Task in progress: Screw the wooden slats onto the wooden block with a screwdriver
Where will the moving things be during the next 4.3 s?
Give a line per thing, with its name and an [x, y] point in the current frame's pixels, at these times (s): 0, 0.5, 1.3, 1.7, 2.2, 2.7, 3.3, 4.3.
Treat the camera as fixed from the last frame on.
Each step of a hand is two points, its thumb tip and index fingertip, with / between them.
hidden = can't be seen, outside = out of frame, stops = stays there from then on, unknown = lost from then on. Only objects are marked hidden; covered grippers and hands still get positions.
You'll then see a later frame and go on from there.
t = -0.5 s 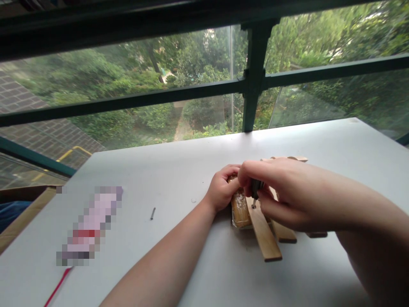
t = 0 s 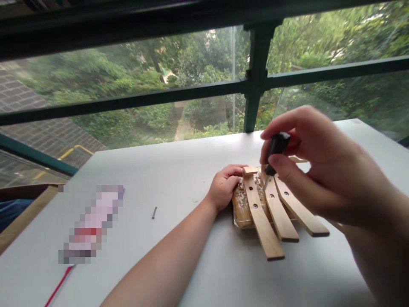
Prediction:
small black screwdriver: [275, 151] [260, 172] [258, 184] [262, 185] [256, 194] [253, 191] [265, 194] [257, 187]
right hand: [273, 164]/[262, 139] [268, 184]/[253, 169] [257, 194]/[257, 189] [256, 196]/[267, 192] [269, 204]/[252, 205] [262, 197]/[245, 197] [259, 202]/[259, 197] [266, 198]/[253, 195]

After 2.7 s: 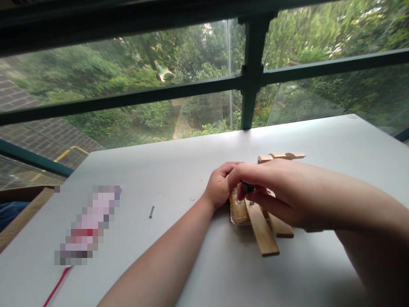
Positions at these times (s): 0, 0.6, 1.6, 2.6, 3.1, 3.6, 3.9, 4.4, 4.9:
small black screwdriver: [248, 188] [260, 191] [253, 184] [250, 184] [251, 181] [250, 182] [248, 185] [253, 181] [254, 191]
right hand: [257, 194]/[240, 194] [254, 199]/[254, 194] [261, 195]/[249, 192] [247, 196]/[249, 194] [250, 194]/[253, 192] [259, 194]/[251, 190] [255, 195]/[252, 191] [250, 192]/[243, 181] [250, 184]/[250, 190]

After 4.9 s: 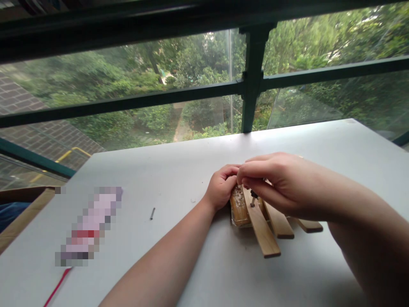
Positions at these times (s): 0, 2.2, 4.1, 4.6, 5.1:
small black screwdriver: [254, 193] [253, 189] [255, 187] [252, 189] [262, 184]
right hand: [251, 186]/[250, 192] [253, 198]/[254, 204] [255, 196]/[252, 200] [264, 192]/[256, 197] [257, 191]/[264, 194]

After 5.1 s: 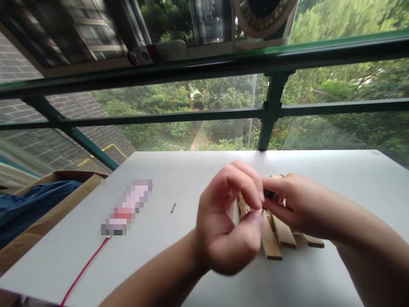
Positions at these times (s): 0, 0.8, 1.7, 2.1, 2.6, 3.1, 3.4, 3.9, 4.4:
small black screwdriver: [270, 195] [271, 196] [273, 195] [274, 199] [276, 197] [272, 204] [271, 203] [273, 199] [274, 197]
left hand: [270, 215]/[260, 215] [265, 216]/[261, 213] [262, 215]/[262, 213] [259, 214]/[260, 213] [257, 216]/[263, 214] [263, 215]/[265, 213] [261, 214]/[264, 211] [252, 214]/[261, 203] [253, 216]/[260, 204]
right hand: [265, 200]/[270, 204] [257, 200]/[275, 205] [271, 202]/[277, 203] [266, 200]/[285, 203] [260, 193]/[291, 200] [284, 211]/[260, 202] [282, 203]/[264, 197] [272, 198]/[281, 197] [279, 196]/[280, 193]

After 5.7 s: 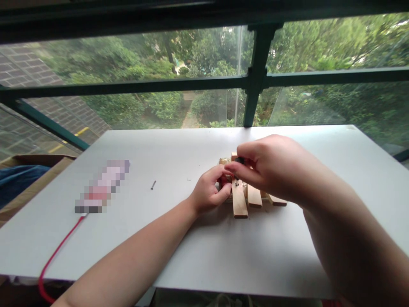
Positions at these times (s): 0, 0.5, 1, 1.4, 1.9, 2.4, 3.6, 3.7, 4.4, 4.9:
small black screwdriver: [240, 162] [239, 160] [240, 169] [241, 169] [238, 173] [240, 164] [243, 174] [244, 172] [238, 172] [241, 169]
left hand: [229, 185]/[233, 179] [236, 184]/[231, 185] [239, 186]/[240, 182] [238, 185]/[241, 183] [234, 185]/[238, 184] [234, 185]/[238, 184] [234, 186]/[236, 185] [234, 185]/[238, 184] [234, 186]/[235, 187] [233, 185]/[238, 184]
right hand: [233, 165]/[252, 171] [230, 162]/[248, 169] [254, 168]/[237, 167] [246, 171]/[246, 169] [234, 164]/[253, 174] [230, 165]/[253, 172] [237, 181]/[237, 178] [237, 177]/[239, 176] [246, 180]/[233, 176] [237, 176]/[239, 172]

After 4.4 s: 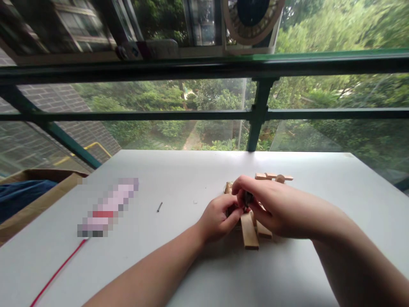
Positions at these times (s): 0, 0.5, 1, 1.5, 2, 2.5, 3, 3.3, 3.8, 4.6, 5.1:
small black screwdriver: [248, 199] [250, 195] [247, 205] [242, 205] [250, 194] [249, 201] [248, 204] [246, 200] [244, 203] [244, 199] [243, 199]
right hand: [256, 207]/[243, 202] [246, 202]/[248, 198] [244, 208]/[241, 211] [248, 211]/[242, 210] [243, 200]/[241, 196] [243, 203]/[241, 209] [253, 216]/[240, 210] [249, 207]/[237, 207] [241, 211]/[246, 216] [241, 209]/[238, 205] [240, 211]/[240, 205]

